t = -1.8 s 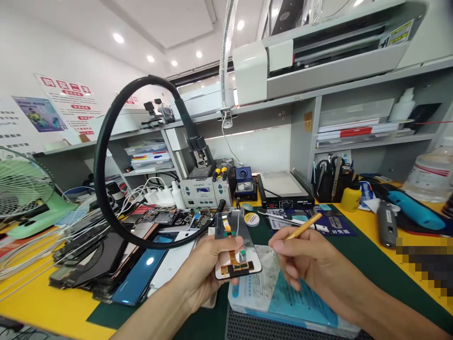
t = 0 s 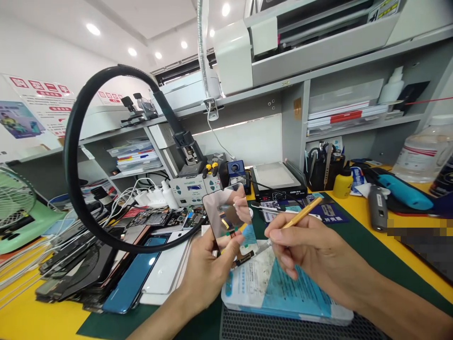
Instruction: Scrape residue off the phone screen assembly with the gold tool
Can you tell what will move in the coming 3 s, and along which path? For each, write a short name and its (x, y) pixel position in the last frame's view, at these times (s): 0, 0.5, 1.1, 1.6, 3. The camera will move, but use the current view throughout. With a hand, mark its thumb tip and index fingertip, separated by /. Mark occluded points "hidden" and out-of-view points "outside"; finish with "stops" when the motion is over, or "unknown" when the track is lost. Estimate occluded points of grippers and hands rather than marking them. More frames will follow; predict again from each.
phone screen assembly with orange flex cable: (231, 227) (230, 216) (254, 264) stops
gold-handled craft knife: (285, 229) (283, 229) (287, 222) (286, 223) (274, 238)
left hand: (237, 238)/(233, 242) (240, 217)/(240, 221) (255, 248)/(240, 269) (207, 276)/(221, 270) (241, 260)/(240, 274)
right hand: (269, 232)/(273, 239) (268, 231)/(272, 240) (269, 227)/(274, 238) (269, 228)/(273, 238) (251, 246)/(256, 259)

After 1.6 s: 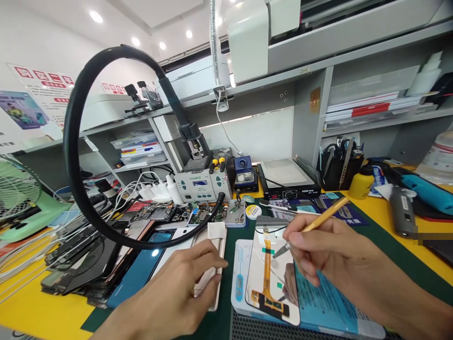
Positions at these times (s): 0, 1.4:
gold-handled craft knife: (310, 228) (293, 244)
left hand: (215, 280)/(230, 274) (256, 267)/(255, 282)
right hand: (290, 234)/(293, 244) (268, 252)/(271, 265)

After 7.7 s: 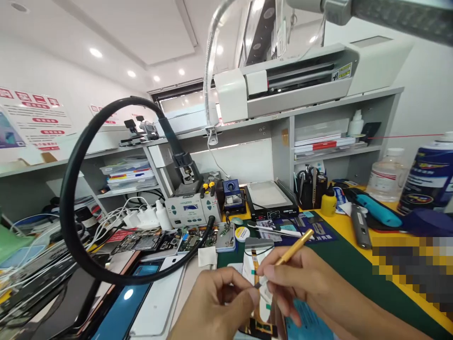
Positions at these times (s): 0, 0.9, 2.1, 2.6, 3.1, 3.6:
phone screen assembly with orange flex cable: (259, 286) (262, 290) (251, 250) (250, 254) stops
gold-handled craft knife: (285, 258) (301, 222) (295, 239) (297, 245) (299, 248) (300, 251)
right hand: (261, 268)/(265, 284) (278, 218)/(277, 226) (262, 247)/(266, 253) (261, 251)/(263, 256) stops

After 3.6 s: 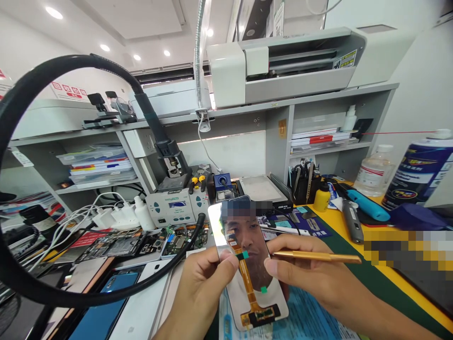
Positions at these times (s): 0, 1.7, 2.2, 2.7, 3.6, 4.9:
phone screen assembly with orange flex cable: (246, 262) (248, 236) (246, 235) (241, 240) (239, 262) (240, 262)
gold-handled craft knife: (309, 256) (313, 247) (318, 257) (317, 264) (285, 264) (287, 268)
right hand: (264, 261)/(264, 261) (269, 247)/(260, 241) (267, 253)/(258, 248) (262, 265)/(257, 258) (267, 273)/(267, 288) (262, 274)/(274, 294)

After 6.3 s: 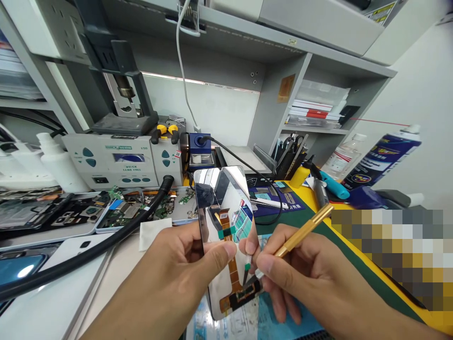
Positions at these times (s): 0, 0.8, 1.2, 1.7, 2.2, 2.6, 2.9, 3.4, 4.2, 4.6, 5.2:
left hand: (243, 254)/(254, 260) (250, 248)/(259, 257) (251, 249)/(250, 262) (252, 235)/(247, 262) (247, 237)/(246, 259) (249, 235)/(247, 265) (250, 232)/(248, 262) (251, 247)/(255, 269) (252, 248)/(258, 270) (246, 250)/(250, 265) (250, 247)/(253, 266)
right hand: (259, 253)/(268, 278) (257, 258)/(263, 280) (258, 256)/(264, 278) (257, 259)/(266, 284) (254, 256)/(261, 280) (256, 258)/(265, 282) (254, 257)/(265, 284) stops

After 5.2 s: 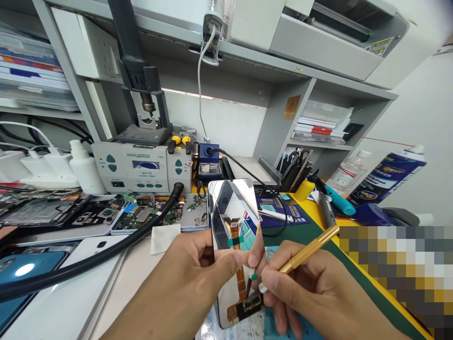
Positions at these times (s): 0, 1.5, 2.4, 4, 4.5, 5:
gold-handled craft knife: (293, 263) (312, 265) (318, 276) hidden hidden (320, 278)
left hand: (259, 257)/(262, 275) (247, 253)/(244, 283) (248, 246)/(250, 239) (247, 247)/(244, 263) (249, 246)/(254, 252) (246, 246)/(252, 251)
right hand: (260, 268)/(266, 291) (288, 270)/(291, 276) (284, 274)/(295, 288) unknown

